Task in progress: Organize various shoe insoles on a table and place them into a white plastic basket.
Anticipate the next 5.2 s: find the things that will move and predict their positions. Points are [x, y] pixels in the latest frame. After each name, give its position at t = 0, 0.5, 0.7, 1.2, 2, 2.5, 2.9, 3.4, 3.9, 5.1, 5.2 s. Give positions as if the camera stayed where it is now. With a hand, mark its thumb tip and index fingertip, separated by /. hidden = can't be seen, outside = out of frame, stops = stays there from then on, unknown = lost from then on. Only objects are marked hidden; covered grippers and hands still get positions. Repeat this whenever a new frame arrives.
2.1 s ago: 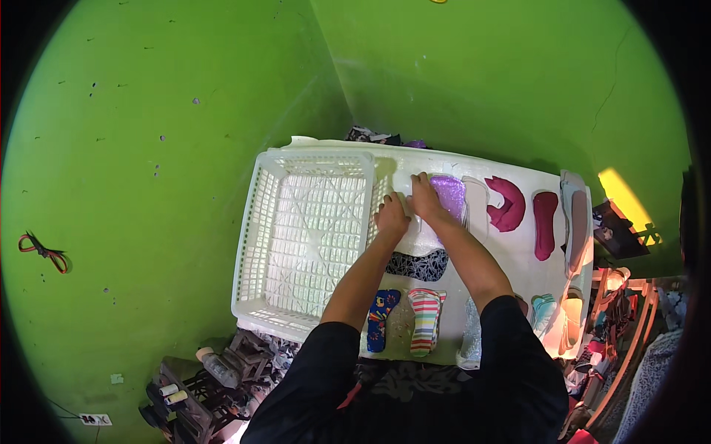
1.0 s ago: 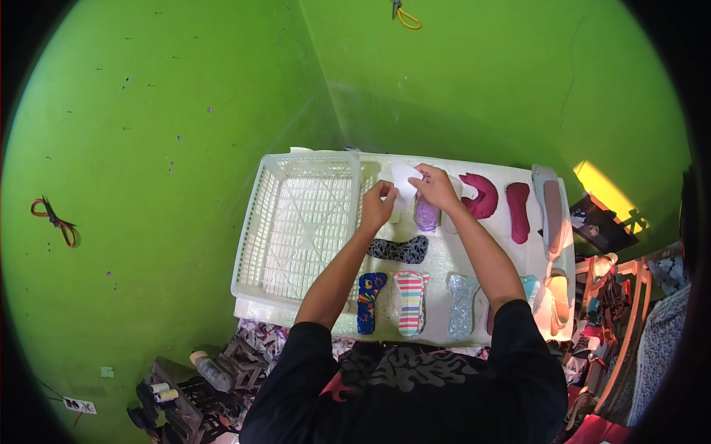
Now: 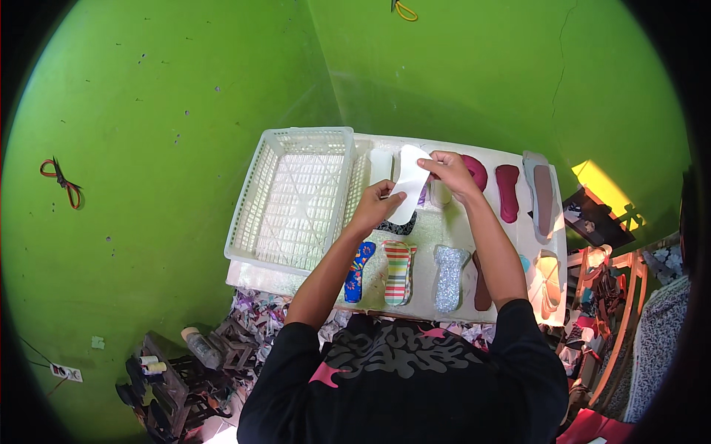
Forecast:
white insole: [409, 184] [394, 190] [376, 188] [315, 181] [293, 176] [293, 178] [291, 181] [285, 174] stops
left hand: [404, 195]/[402, 195] [392, 201]/[390, 201] [372, 201]/[371, 201] [304, 206]/[300, 196] [289, 197]/[287, 190] [291, 200]/[286, 194] [294, 209]/[292, 199] [294, 193]/[290, 183] [343, 158]/[342, 150] [381, 178]/[375, 161] [382, 177]/[374, 160]
right hand: [420, 162]/[429, 171] [405, 170]/[409, 167] [386, 168]/[390, 166] [326, 158]/[329, 156] [303, 162]/[300, 160] [305, 167]/[301, 162] [302, 178]/[293, 168] [297, 164]/[293, 155] [412, 165]/[413, 156] [393, 173]/[398, 163] [392, 174]/[398, 164]

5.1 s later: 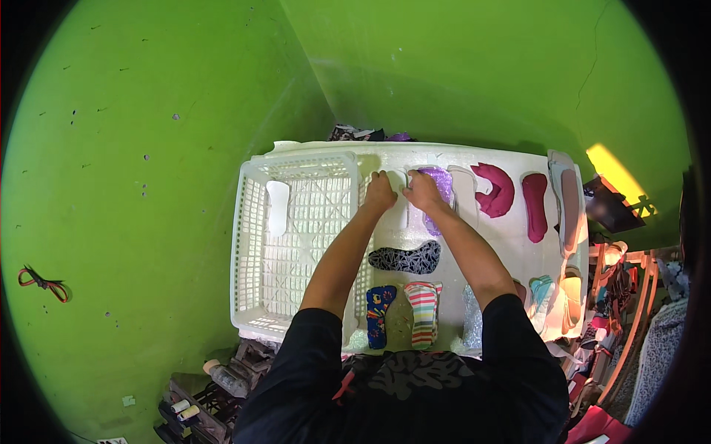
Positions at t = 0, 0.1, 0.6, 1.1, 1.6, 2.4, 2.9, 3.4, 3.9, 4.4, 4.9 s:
white insole: [397, 199] [398, 199] [395, 193] [398, 189] [419, 173] [325, 229] [290, 219] [281, 209] stops
left hand: [392, 197]/[382, 176] [392, 195]/[381, 175] [397, 193]/[379, 173] [396, 185]/[373, 162] [417, 185]/[402, 152] [336, 252]/[332, 227] [294, 248]/[289, 239] [288, 232]/[283, 223] [292, 242]/[289, 229] [287, 200]/[281, 186] [362, 191]/[356, 174]
right hand: [405, 191]/[410, 176] [404, 190]/[409, 176] [403, 188]/[404, 177] [402, 181]/[405, 178] [434, 154]/[441, 153] [344, 186]/[342, 177] [309, 196]/[303, 191] [295, 196]/[291, 188] [299, 203]/[292, 196] [327, 182]/[319, 167] [472, 192]/[468, 175]

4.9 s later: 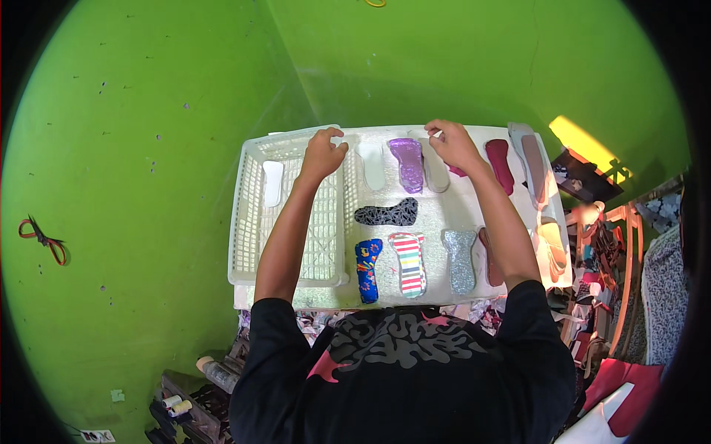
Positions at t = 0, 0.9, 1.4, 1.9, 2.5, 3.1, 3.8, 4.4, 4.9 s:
white insole: [373, 165] [373, 165] [373, 165] [374, 163] [390, 147] [372, 135] [293, 182] [277, 188] [279, 180]
left hand: [346, 146]/[341, 135] [373, 168]/[362, 156] [370, 170]/[359, 153] [372, 168]/[362, 151] [392, 149]/[386, 145] [366, 170]/[362, 152] [290, 217]/[287, 208] [287, 201]/[283, 196] [279, 202]/[275, 197]
right hand: [434, 139]/[430, 128] [389, 159]/[386, 151] [379, 165]/[378, 151] [379, 163]/[378, 152] [395, 143]/[398, 139] [389, 105]/[391, 98] [313, 155]/[308, 155] [282, 168]/[278, 170] [294, 170]/[291, 166]

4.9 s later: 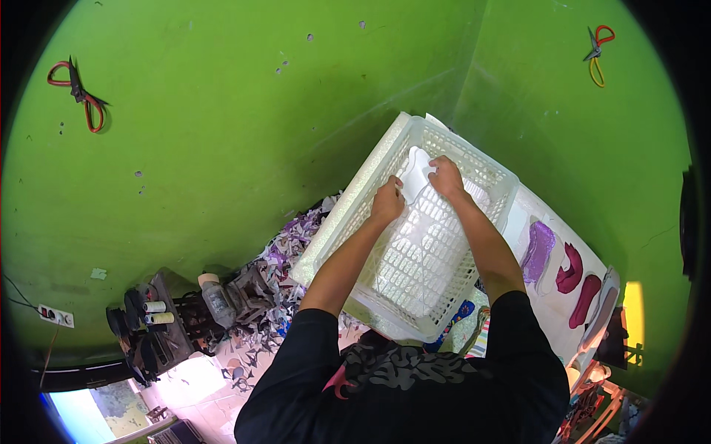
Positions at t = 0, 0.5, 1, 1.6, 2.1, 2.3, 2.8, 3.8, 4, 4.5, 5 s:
white insole: [503, 233] [503, 233] [503, 233] [503, 233] [503, 233] [503, 233] [503, 233] [523, 234] [531, 246] [579, 269] [507, 248]
left hand: [399, 197]/[398, 189] [402, 202]/[401, 193] [402, 215]/[404, 197] [505, 212]/[506, 208] [508, 234]/[503, 216] [501, 227]/[498, 203] [498, 223]/[499, 201] [524, 222]/[521, 218] [537, 229]/[535, 224] [566, 264]/[572, 219] [476, 274]/[483, 259]
right hand: [432, 174]/[430, 166] [425, 179]/[425, 159] [421, 193]/[419, 171] [537, 191]/[536, 187] [520, 227]/[521, 220] [513, 229]/[517, 218] [506, 227]/[513, 214] [525, 230]/[533, 221] [543, 234]/[546, 232] [598, 230]/[603, 225] [529, 212]/[527, 206]

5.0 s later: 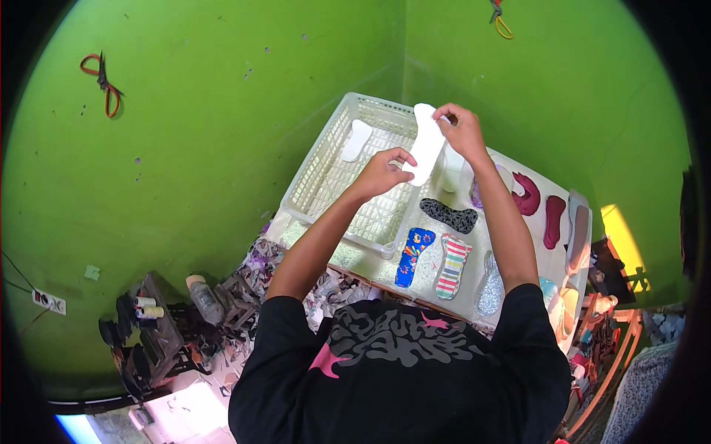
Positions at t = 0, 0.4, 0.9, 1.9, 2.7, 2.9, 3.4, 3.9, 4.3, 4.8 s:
white insole: [425, 144] [384, 157] [367, 158] [357, 146] [358, 148] [355, 141] stops
left hand: [410, 177]/[413, 165] [372, 184]/[371, 173] [354, 178]/[352, 171] [354, 169]/[349, 160] [356, 183]/[354, 165] [357, 179]/[353, 166] [423, 125]/[422, 118] [458, 139]/[457, 132] [447, 154]/[450, 145] [444, 164]/[448, 153]
right hand: [439, 120]/[437, 116] [401, 137]/[396, 132] [383, 145]/[379, 143] [371, 145]/[367, 130] [373, 151]/[364, 139] [373, 138]/[364, 131] [467, 132]/[463, 126] [512, 161]/[514, 153] [483, 165]/[484, 158] [457, 172]/[459, 164]

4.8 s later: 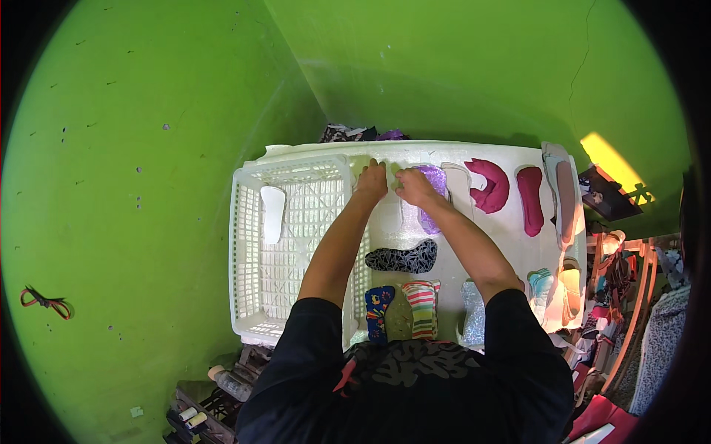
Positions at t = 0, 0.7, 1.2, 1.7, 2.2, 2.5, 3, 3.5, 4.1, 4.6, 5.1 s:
white insole: [390, 200] [389, 198] [400, 205] [399, 249] [379, 289] [358, 296] [308, 271] [266, 246] [266, 221] stops
left hand: [381, 185]/[382, 169] [381, 185]/[381, 170] [398, 185]/[395, 179] [389, 188]/[379, 164] [384, 241]/[388, 219] [370, 248]/[371, 216] [334, 263]/[331, 247] [288, 258]/[286, 251] [287, 240]/[286, 231] [289, 239]/[281, 229] [296, 247]/[290, 229]
right hand: [398, 191]/[398, 179] [396, 185]/[395, 176] [406, 185]/[408, 182] [407, 186]/[410, 178] [402, 201]/[408, 184] [389, 211]/[389, 197] [342, 204]/[332, 194] [299, 204]/[290, 198] [295, 197]/[284, 189] [297, 196]/[282, 187] [301, 210]/[283, 197]

